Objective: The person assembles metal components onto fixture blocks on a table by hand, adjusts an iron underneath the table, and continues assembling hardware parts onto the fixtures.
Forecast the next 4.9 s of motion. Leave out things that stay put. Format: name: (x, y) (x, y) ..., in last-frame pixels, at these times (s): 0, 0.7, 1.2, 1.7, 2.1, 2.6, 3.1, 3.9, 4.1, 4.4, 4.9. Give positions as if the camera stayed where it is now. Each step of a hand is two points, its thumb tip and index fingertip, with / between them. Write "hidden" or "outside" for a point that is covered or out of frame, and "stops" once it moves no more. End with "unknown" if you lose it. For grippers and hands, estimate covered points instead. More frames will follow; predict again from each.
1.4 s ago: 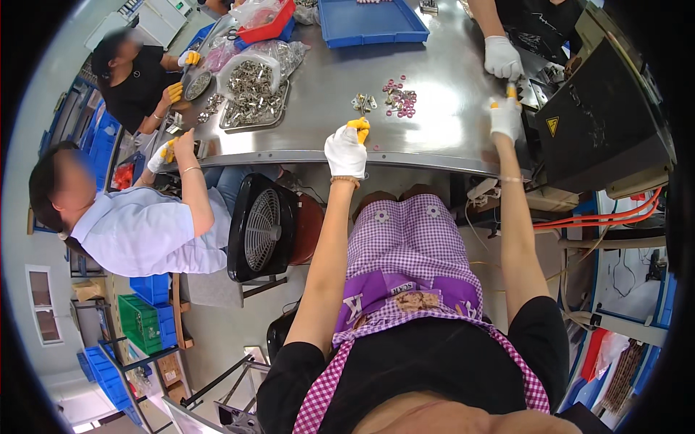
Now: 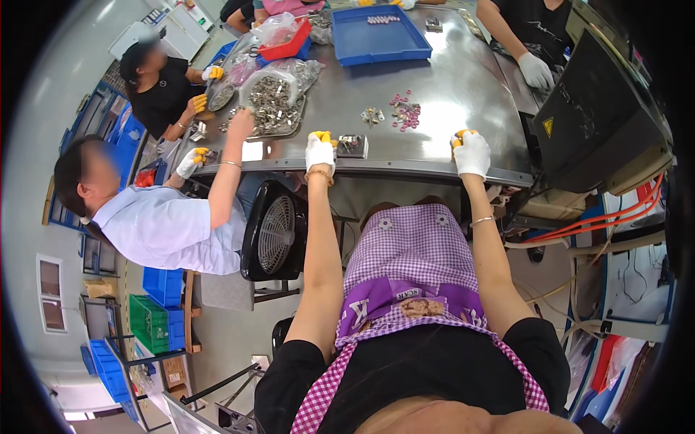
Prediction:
metal fixture block: (351, 145) (419, 145) (418, 145) (422, 146) (422, 148) (431, 147) (493, 109) (495, 110) (497, 111) (512, 99) hidden
metal fixture block: (198, 130) (198, 130) (198, 130) (198, 130) (198, 130) (198, 130) (198, 130) (321, 148) (335, 146) (387, 146) (415, 149)
left hand: (329, 138)/(328, 133) (369, 152)/(368, 141) (409, 134)/(405, 131) (413, 139)/(406, 137) (409, 142)/(408, 136) (391, 143)/(382, 132) (366, 120)/(364, 118) (293, 134)/(290, 125) (312, 139)/(309, 129) (366, 140)/(364, 129) (377, 147)/(373, 137)
right hand: (456, 139)/(461, 137) (429, 143)/(430, 135) (424, 146)/(424, 136) (426, 149)/(427, 140) (425, 156)/(426, 140) (441, 159)/(441, 139) (495, 119)/(502, 110) (491, 116)/(500, 107) (495, 116)/(504, 108) (458, 104)/(456, 90) (448, 116)/(448, 113)

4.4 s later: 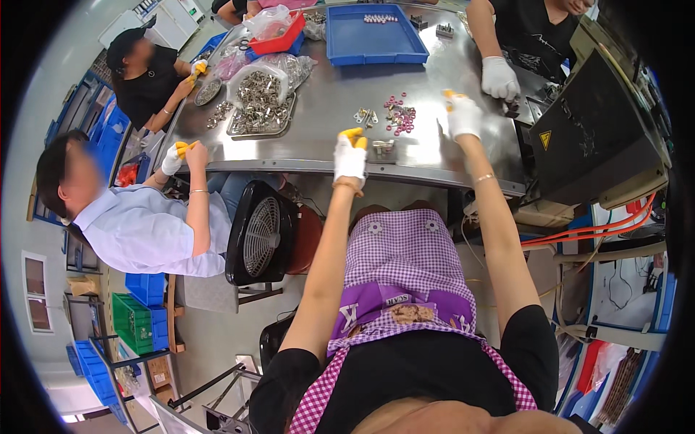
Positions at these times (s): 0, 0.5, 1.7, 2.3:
metal fixture block: (382, 150) (411, 154) (415, 161) (489, 115)
metal fixture block: hidden hidden (214, 152) (296, 147)
left hand: (360, 142)/(358, 131) (371, 150)/(368, 140) (399, 143)/(394, 138) (268, 130)/(261, 129)
right hand: (455, 109)/(454, 95) (445, 121)/(445, 118) (417, 162)/(419, 148) (489, 122)/(496, 114)

